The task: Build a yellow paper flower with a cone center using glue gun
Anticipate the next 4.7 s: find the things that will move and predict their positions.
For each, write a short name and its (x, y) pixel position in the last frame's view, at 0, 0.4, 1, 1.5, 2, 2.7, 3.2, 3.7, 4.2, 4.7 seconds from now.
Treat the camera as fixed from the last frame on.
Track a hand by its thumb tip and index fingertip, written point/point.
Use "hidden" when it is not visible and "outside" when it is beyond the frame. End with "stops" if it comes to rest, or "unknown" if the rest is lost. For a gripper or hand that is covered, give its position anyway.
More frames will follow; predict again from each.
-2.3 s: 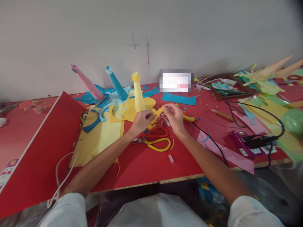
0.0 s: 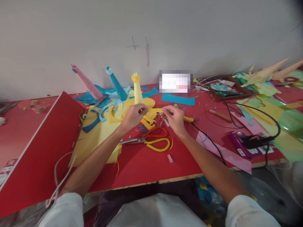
left hand: (147, 110)/(147, 113) (143, 117)/(146, 114) (147, 112)/(144, 113) (138, 121)/(142, 121) (142, 114)/(143, 113) (144, 114)/(143, 114) (145, 111)/(143, 112) stops
right hand: (163, 108)/(162, 112) (161, 110)/(160, 109) (155, 114)/(155, 108) (167, 107)/(166, 102) (154, 114)/(155, 107) (160, 110)/(161, 115) (155, 114)/(156, 109) (160, 109)/(160, 113) (159, 110)/(160, 112) (170, 104)/(170, 110)

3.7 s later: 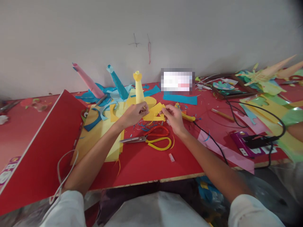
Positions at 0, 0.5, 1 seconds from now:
right hand: (162, 108)/(162, 112) (161, 108)/(162, 111) (172, 103)/(171, 109)

